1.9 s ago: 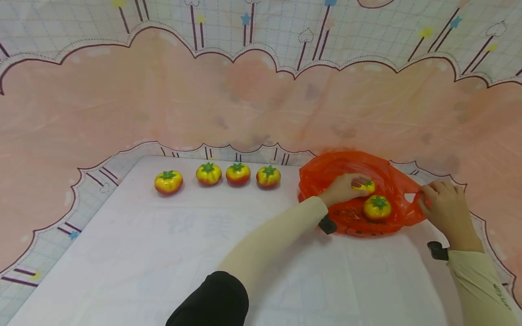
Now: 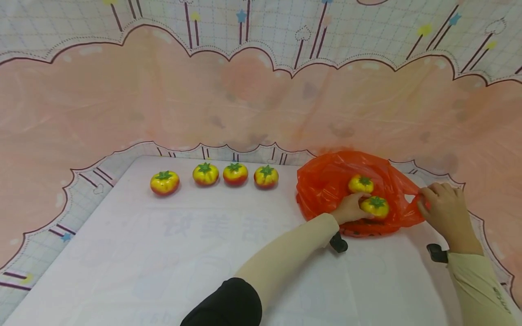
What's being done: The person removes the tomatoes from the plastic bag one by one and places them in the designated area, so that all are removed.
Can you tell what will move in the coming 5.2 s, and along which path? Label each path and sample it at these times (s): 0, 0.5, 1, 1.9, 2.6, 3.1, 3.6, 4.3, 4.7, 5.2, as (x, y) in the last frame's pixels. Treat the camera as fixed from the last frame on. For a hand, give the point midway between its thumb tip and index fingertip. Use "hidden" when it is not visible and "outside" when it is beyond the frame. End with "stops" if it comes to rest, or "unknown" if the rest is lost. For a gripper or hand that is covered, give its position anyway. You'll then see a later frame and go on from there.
yellow-red tomato: (375, 207) (375, 208) (374, 207) (364, 207) (364, 209) (363, 207) (363, 202) (346, 195) (330, 193) (304, 196)
left hand: (367, 205) (369, 206) (367, 207) (360, 204) (360, 207) (357, 204) (354, 199) (338, 192) (322, 191) (297, 194)

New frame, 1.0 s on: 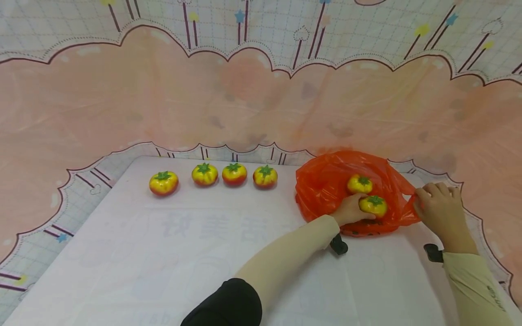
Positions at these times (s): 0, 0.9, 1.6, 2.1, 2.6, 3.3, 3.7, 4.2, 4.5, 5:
yellow-red tomato: (373, 206) (363, 207) (363, 208) (362, 206) (362, 202) (345, 194) (329, 193) (303, 196) (285, 196) (263, 194)
left hand: (366, 206) (359, 204) (359, 207) (355, 204) (353, 199) (337, 191) (321, 191) (296, 194) (277, 193) (255, 192)

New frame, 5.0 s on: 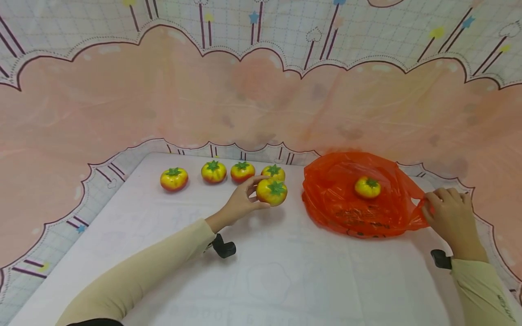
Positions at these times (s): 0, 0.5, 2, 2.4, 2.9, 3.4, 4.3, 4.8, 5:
yellow-red tomato: (272, 192) (260, 191) (255, 190) stops
left hand: (263, 190) (252, 189) (245, 189) (244, 189) (243, 188) (243, 187) (239, 186) (234, 178) (236, 172)

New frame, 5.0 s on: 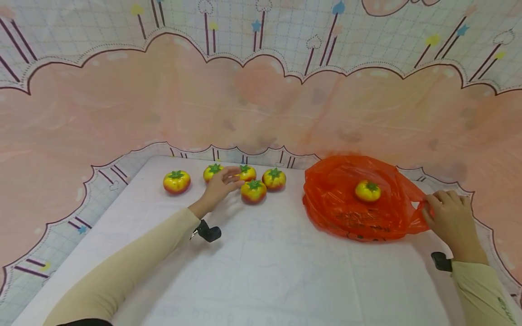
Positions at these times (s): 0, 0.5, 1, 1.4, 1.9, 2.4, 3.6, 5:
left hand: (237, 175) (252, 164) (282, 166) (297, 164) (316, 162) (341, 168) (359, 178) (356, 183)

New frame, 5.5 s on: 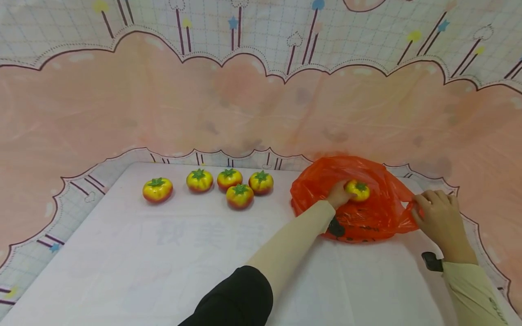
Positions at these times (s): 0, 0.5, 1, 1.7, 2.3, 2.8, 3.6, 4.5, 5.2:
yellow-red tomato: (357, 191) (356, 192) (356, 192) (357, 195) (362, 194) (365, 193) (361, 200) (325, 200) (276, 192)
left hand: (348, 187) (346, 188) (346, 188) (347, 191) (352, 190) (353, 189) (349, 195) (313, 194) (264, 188)

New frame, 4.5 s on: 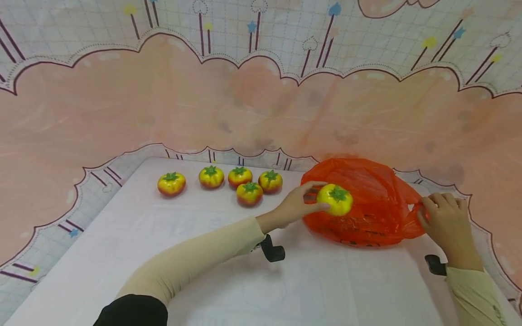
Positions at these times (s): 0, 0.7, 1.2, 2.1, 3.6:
yellow-red tomato: (334, 200) (287, 190) (244, 182) (206, 189) (202, 196)
left hand: (323, 195) (275, 187) (232, 179) (194, 188) (188, 190)

